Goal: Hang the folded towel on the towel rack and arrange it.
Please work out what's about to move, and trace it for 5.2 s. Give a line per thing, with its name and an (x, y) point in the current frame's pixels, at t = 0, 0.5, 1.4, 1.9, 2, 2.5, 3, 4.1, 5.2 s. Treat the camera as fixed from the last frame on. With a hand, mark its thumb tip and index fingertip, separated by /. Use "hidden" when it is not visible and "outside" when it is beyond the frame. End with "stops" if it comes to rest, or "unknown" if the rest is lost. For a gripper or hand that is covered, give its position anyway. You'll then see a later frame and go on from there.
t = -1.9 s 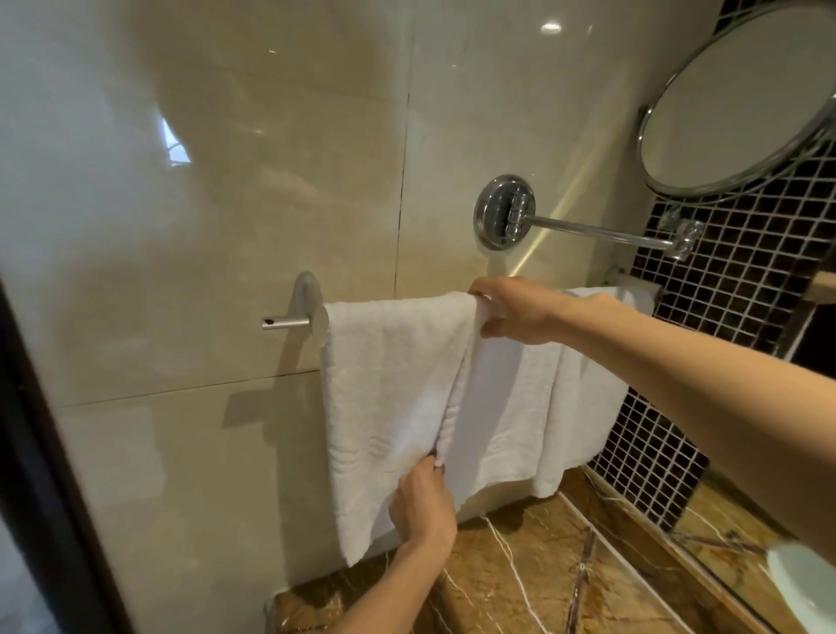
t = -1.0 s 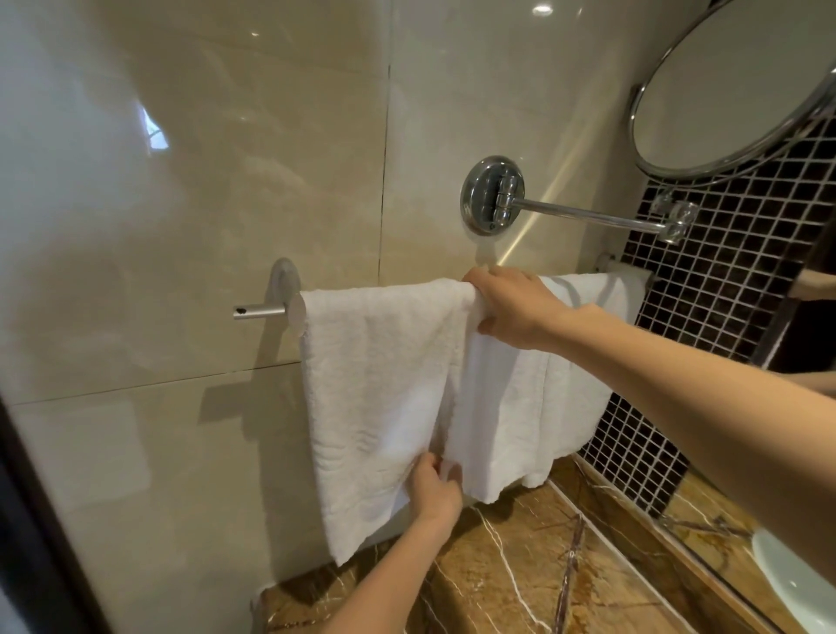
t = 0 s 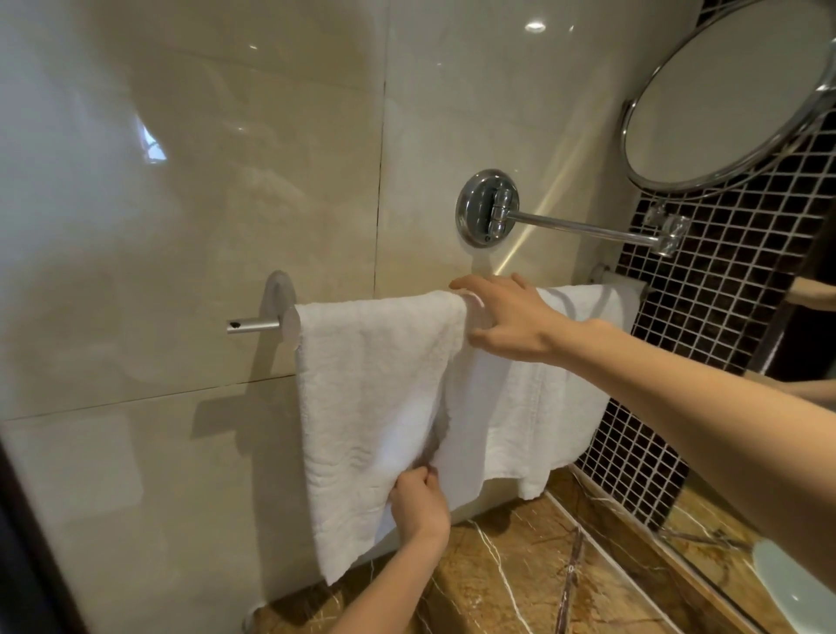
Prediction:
white folded towel: (490, 405) (488, 404) (494, 404) (495, 399) (494, 400) (491, 400) (526, 414) (506, 391) (503, 398)
left hand: (428, 469)/(445, 488) (430, 480)/(423, 473) (447, 470)/(445, 480) (451, 463)/(446, 479) (450, 461)/(444, 478) (451, 452)/(450, 455) (528, 390)/(517, 350) (511, 278)/(480, 279) (475, 326)/(433, 293)
right hand: (471, 334)/(451, 284) (447, 329)/(444, 297) (488, 341)/(479, 283) (483, 333)/(476, 280) (482, 334)/(476, 279) (488, 337)/(482, 281) (596, 337)/(556, 282) (558, 314)/(525, 252) (540, 333)/(501, 276)

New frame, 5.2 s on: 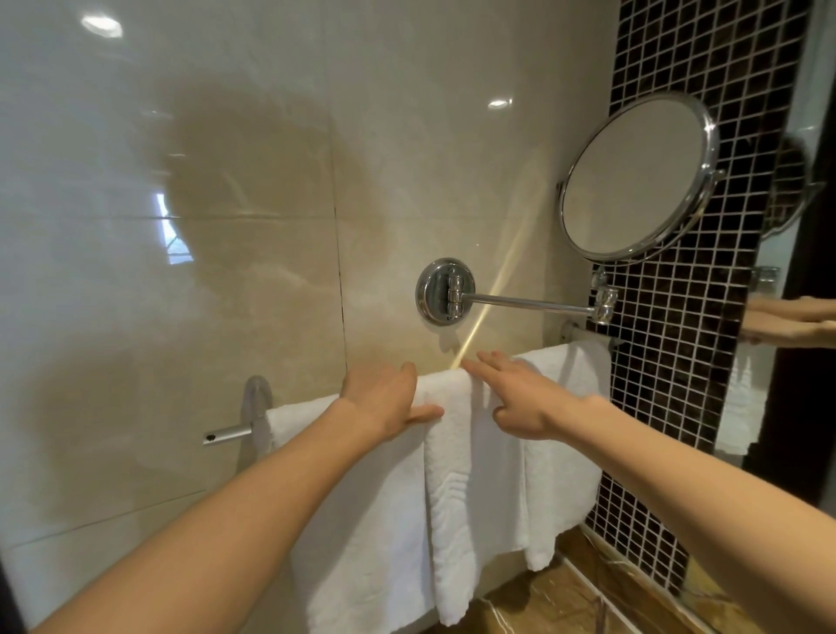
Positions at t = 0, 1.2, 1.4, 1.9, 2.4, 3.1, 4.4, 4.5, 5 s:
white folded towel: (564, 473) (564, 473) (564, 473) (575, 450) (576, 453) (575, 451) (565, 473) stops
left hand: (441, 405)/(401, 375) (472, 384)/(452, 359) (505, 377)/(486, 359) (536, 358)/(513, 358) (542, 357)/(526, 348) (539, 360)/(520, 356) (458, 392)/(419, 381) (455, 393)/(420, 383) (392, 411)/(354, 396)
right hand: (503, 404)/(463, 353) (545, 385)/(514, 334) (572, 387)/(536, 337) (573, 382)/(544, 350) (566, 382)/(542, 352) (576, 382)/(555, 363) (504, 384)/(480, 361) (500, 386)/(475, 362) (425, 394)/(404, 355)

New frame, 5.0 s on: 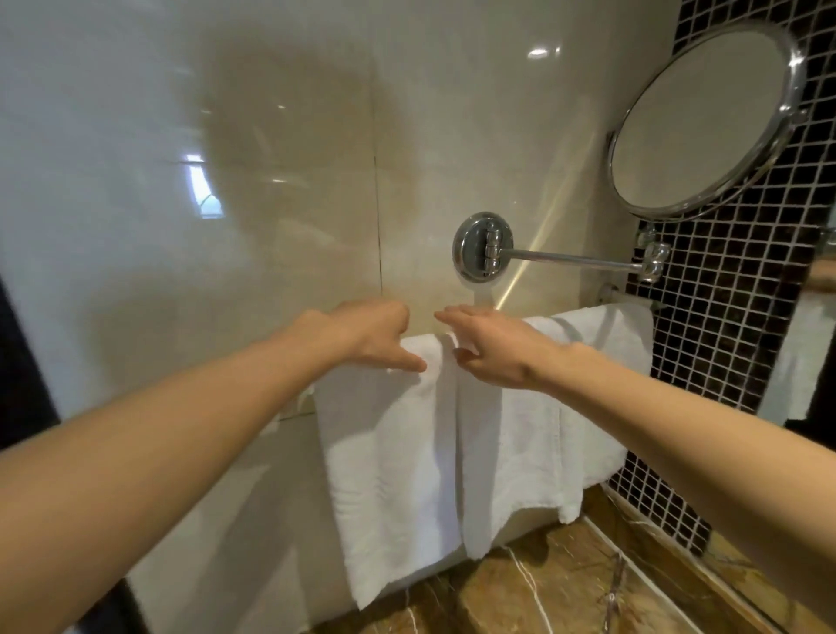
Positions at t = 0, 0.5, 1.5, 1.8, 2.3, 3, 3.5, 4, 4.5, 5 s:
white folded towel: (392, 464) (386, 466) (382, 458) (382, 458) (370, 465) (379, 454) (384, 450) stops
white folded towel: (512, 438) (509, 443) (509, 443) (509, 443) (509, 443) (509, 443) (508, 438) (505, 430) (509, 426) (508, 420)
left hand: (426, 362)/(390, 347) (410, 356)/(390, 337) (378, 554)/(365, 540) (372, 570)/(367, 558) (353, 599)/(332, 581) (358, 572)/(351, 555) (465, 608)/(443, 573) (482, 529)/(438, 498) (491, 528)/(448, 488) (489, 530)/(456, 503)
right hand: (460, 347)/(439, 309) (426, 363)/(420, 352) (383, 378)/(371, 335) (383, 382)/(371, 339) (354, 392)/(349, 345) (357, 391)/(349, 347) (442, 383)/(435, 323) (471, 385)/(453, 333) (472, 374)/(454, 334) (470, 372)/(452, 332)

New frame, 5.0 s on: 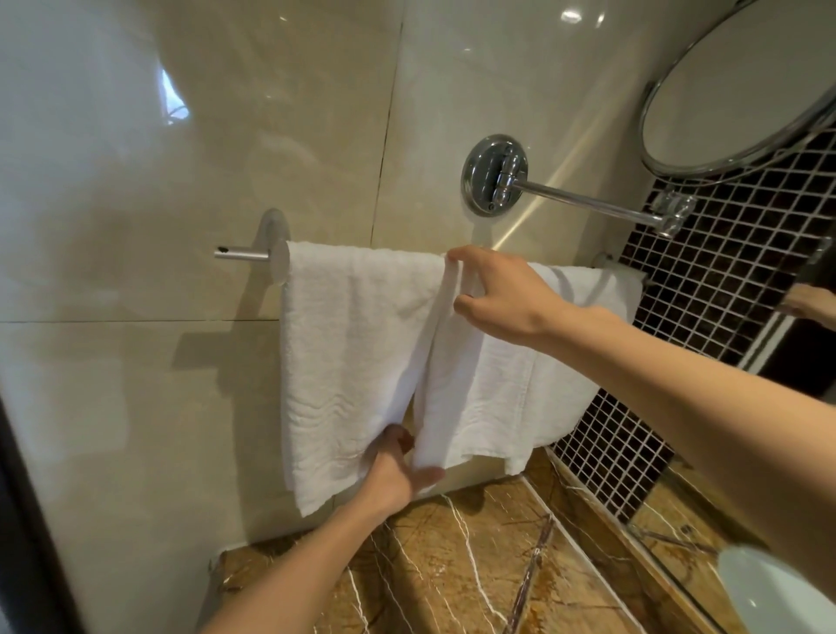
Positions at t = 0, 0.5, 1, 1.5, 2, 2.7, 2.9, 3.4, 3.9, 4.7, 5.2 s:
white folded towel: (477, 373) (479, 374) (474, 372) (473, 369) (475, 364) (477, 367) (477, 365) (475, 364) (475, 360) (486, 358) (486, 358)
white folded towel: (566, 386) (566, 386) (566, 386) (566, 386) (566, 386) (566, 386) (566, 386) (566, 386) (566, 386) (569, 372) (559, 363)
left hand: (443, 470)/(413, 442) (446, 461)/(428, 440) (428, 463)/(406, 456) (428, 457)/(414, 454) (427, 459)/(413, 460) (423, 465)/(420, 467) (420, 464)/(415, 465) (417, 465)/(400, 447) (416, 458)/(409, 452) (548, 447)/(529, 417) (521, 432)/(476, 386)
right hand: (463, 298)/(450, 256) (463, 294)/(449, 249) (483, 278)/(471, 253) (488, 272)/(480, 269) (507, 279)/(491, 258) (502, 281)/(486, 259) (487, 275)/(465, 250) (474, 279)/(464, 262) (483, 279)/(470, 248) (599, 316)/(577, 266) (587, 302)/(563, 261)

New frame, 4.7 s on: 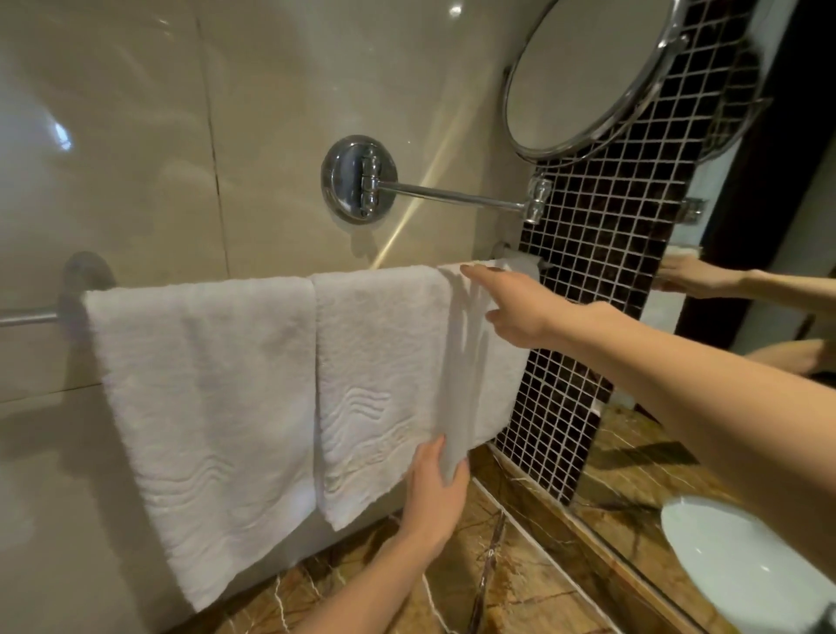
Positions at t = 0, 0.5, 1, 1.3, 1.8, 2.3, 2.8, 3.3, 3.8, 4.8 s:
left hand: (466, 454)/(448, 424) (446, 440)/(395, 400) (467, 446)/(437, 433) (462, 444)/(450, 440) (455, 445)/(450, 453) (447, 459)/(427, 448) (443, 458)/(438, 447) (432, 457)/(431, 448) (432, 469)/(428, 473) (441, 459)/(438, 461)
right hand: (493, 310)/(465, 262) (482, 297)/(453, 259) (479, 302)/(454, 258) (477, 301)/(452, 257) (470, 282)/(457, 261) (473, 279)/(458, 272) (473, 277)/(458, 260) (468, 278)/(456, 260) (471, 278)/(457, 259) (473, 286)/(456, 258)

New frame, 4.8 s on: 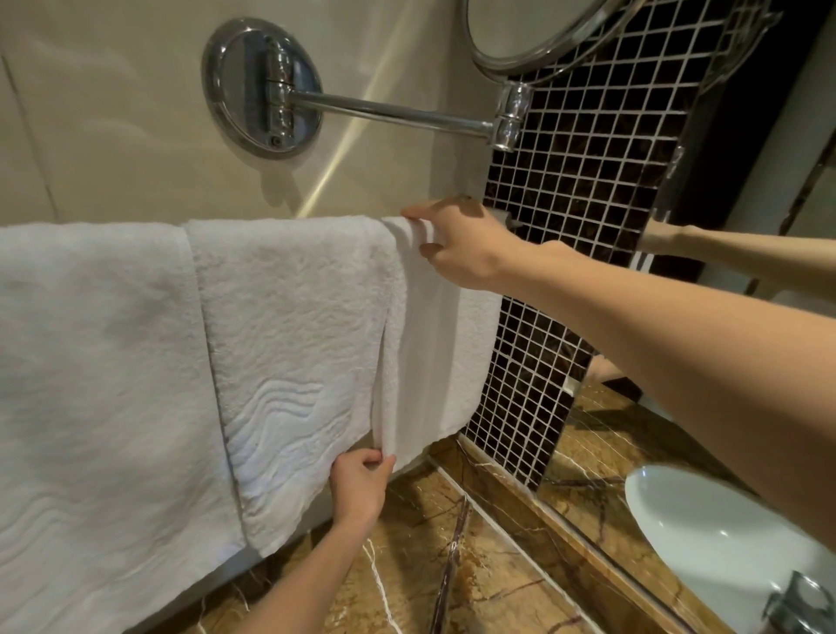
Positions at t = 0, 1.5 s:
white folded towel: (438, 340) (436, 363)
left hand: (395, 453)/(392, 455) (348, 354)/(354, 361)
right hand: (428, 245)/(406, 211) (410, 274)/(393, 210)

